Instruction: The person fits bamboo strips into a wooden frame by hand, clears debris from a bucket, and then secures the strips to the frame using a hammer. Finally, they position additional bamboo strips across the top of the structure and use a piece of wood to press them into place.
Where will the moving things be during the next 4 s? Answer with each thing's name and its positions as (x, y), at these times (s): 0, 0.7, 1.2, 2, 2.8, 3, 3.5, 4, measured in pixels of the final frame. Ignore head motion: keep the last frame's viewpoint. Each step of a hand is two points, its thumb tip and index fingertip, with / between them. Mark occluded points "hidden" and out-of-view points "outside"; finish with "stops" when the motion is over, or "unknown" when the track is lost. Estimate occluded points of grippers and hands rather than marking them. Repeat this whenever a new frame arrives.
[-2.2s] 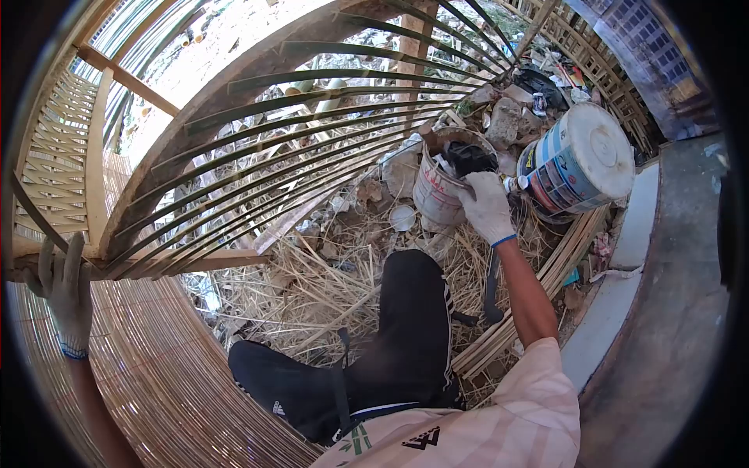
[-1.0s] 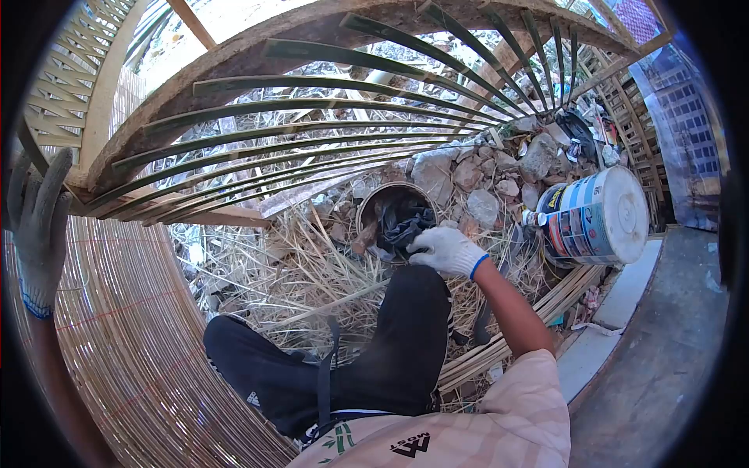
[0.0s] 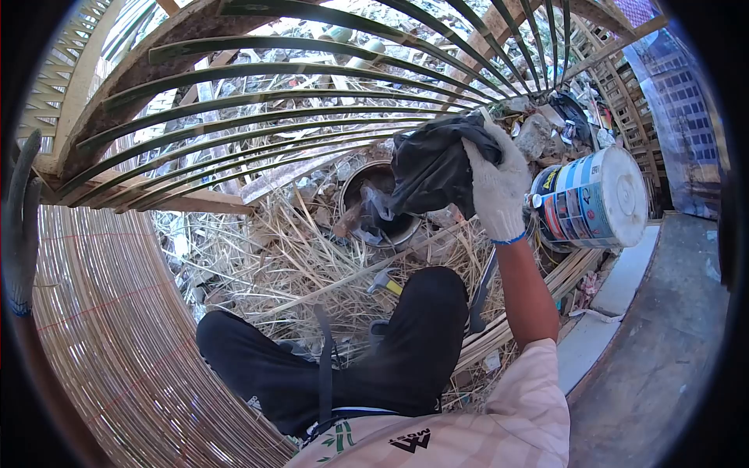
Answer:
black plastic bag: (440, 164) (525, 194) (503, 202) (494, 210) (493, 208) (493, 206) (489, 208) (486, 215)
right hand: (462, 143)/(466, 126) (554, 167)/(553, 159) (529, 202)/(535, 196) (491, 214)/(497, 208) (487, 213)/(490, 203) (485, 213)/(489, 203) (468, 202)/(472, 191) (470, 212)/(475, 201)

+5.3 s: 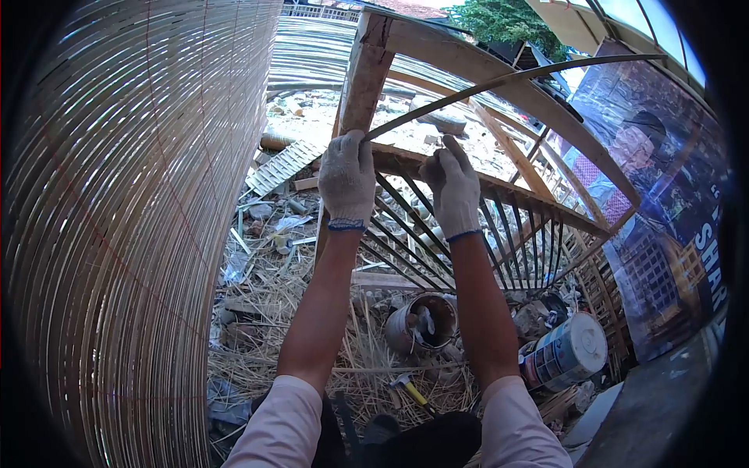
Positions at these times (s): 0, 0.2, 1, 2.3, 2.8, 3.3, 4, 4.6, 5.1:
long bamboo strip: (503, 81) (508, 77) (512, 52) (459, 77) (413, 105) (421, 99) (431, 92) (453, 98) (514, 103)
left hand: (366, 143)/(360, 136) (366, 140)/(359, 134) (364, 139)/(355, 131) (342, 140)/(336, 138) (356, 155)/(351, 149) (353, 153)/(347, 146) (354, 156)/(347, 151) (353, 150)/(348, 148) (341, 136)/(336, 137)
right hand: (444, 152)/(442, 141) (430, 111)/(426, 104) (384, 117)/(379, 110) (381, 107)/(379, 109) (381, 105)/(381, 111) (374, 110)/(382, 109) (375, 110)/(384, 110) (400, 103)/(405, 130) (425, 117)/(429, 116)

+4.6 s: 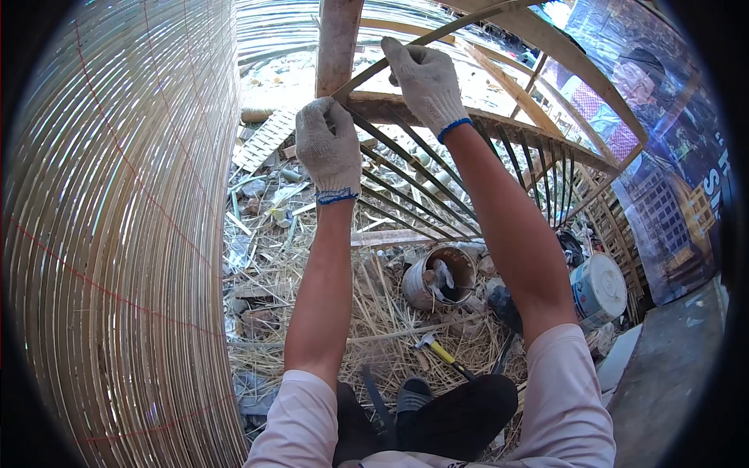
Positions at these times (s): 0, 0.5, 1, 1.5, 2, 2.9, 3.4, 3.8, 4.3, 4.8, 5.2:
long bamboo strip: (445, 29) (520, 30) (356, 4) (439, 31) (575, 105) (422, 55) (353, 60) (356, 73) (524, 80) (428, 19) (501, 41)
left hand: (335, 104)/(329, 103) (318, 90)/(312, 93) (303, 43)/(300, 38) (296, 49)/(294, 45) (283, 51)/(284, 48) (269, 56)/(271, 53) (295, 62)/(295, 61) (288, 67)/(289, 66) (318, 67)/(315, 66) (423, 52)/(420, 45) outside
right hand: (382, 42)/(393, 72) (416, 53)/(419, 52) (365, 60)/(357, 53) (438, 101)/(427, 91) (493, 143)/(478, 128) (451, 159)/(436, 171) (430, 182)/(426, 195) (434, 189)/(432, 208) (508, 150)/(487, 150) (496, 140)/(490, 138) (497, 130)/(495, 127)

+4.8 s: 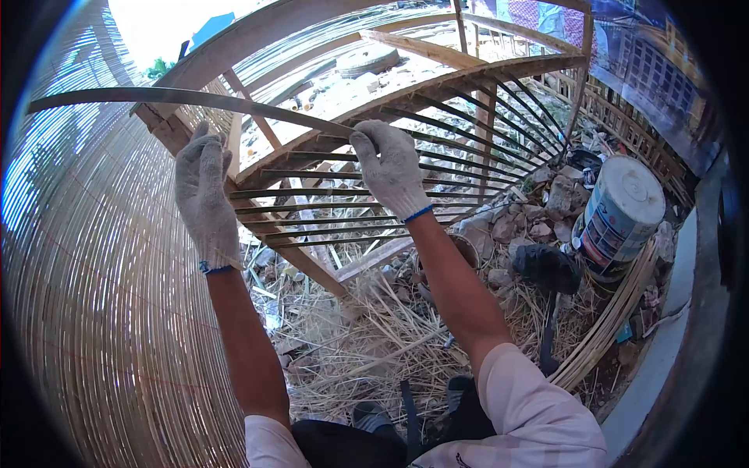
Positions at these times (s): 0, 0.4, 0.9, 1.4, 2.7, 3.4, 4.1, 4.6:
long bamboo strip: (217, 101) (250, 76) (293, 79) (324, 63) (328, 65) (283, 53) (295, 59) (323, 66)
left hand: (208, 146)/(212, 136) (173, 65)/(180, 49) (135, 63)/(141, 53) (147, 41)/(152, 30) (163, 44)/(170, 36) (174, 40)/(175, 37) (174, 46)/(177, 44) (162, 52)/(167, 47)
right hand: (357, 136)/(357, 135) (355, 125)/(356, 122) (393, 112)/(415, 106) (407, 109)/(415, 100) (367, 104)/(405, 96) (368, 112)/(407, 99) (366, 116)/(406, 98) (366, 120)/(406, 100)

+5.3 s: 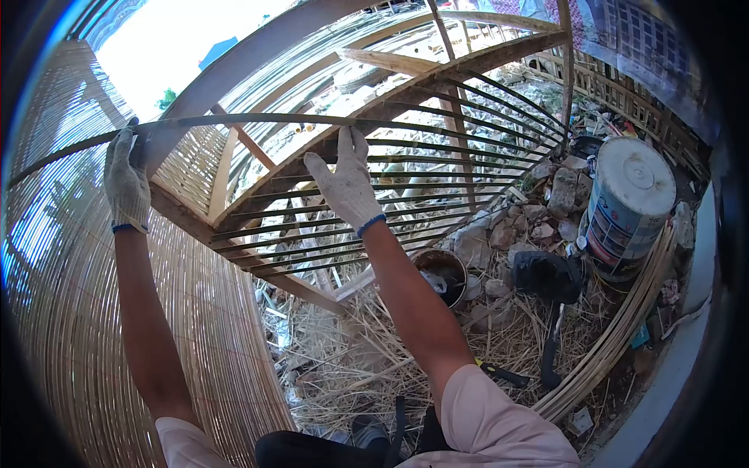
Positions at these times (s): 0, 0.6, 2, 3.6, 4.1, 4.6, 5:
long bamboo strip: (240, 118) (178, 174) (364, 214) hidden (272, 196) (205, 206) (157, 253)
left hand: (124, 133)/(129, 122) (69, 198)/(73, 175) (327, 303)/(333, 306) unknown
right hand: (309, 161)/(351, 129) (347, 137)/(356, 130) (353, 103)/(333, 107) unknown

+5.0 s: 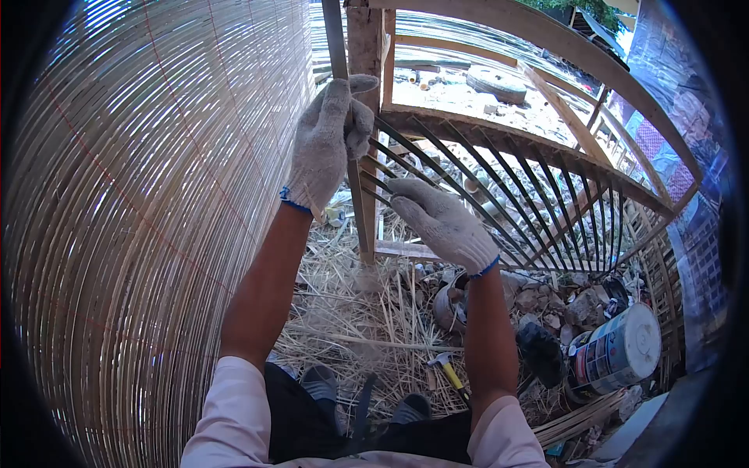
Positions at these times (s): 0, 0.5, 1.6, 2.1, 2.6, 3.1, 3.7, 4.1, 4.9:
long bamboo strip: (341, 76) (339, 89) (355, 106) (367, 84) (358, 85) (405, 86) (566, 11) (583, 6) (263, 118)
left hand: (337, 80)/(369, 85) (331, 78)/(367, 75) (349, 94)/(356, 81) (369, 90)/(370, 79) (374, 100)/(377, 94) (407, 97)/(413, 93) outside outside (378, 156)/(367, 149)
right hand: (395, 203)/(396, 187) (381, 236)/(382, 230) (407, 224)/(407, 226) (431, 184)/(425, 189) (432, 195)/(422, 197) (388, 229)/(383, 229) (620, 109)/(592, 105) (664, 69)/(612, 57) (387, 156)/(380, 152)

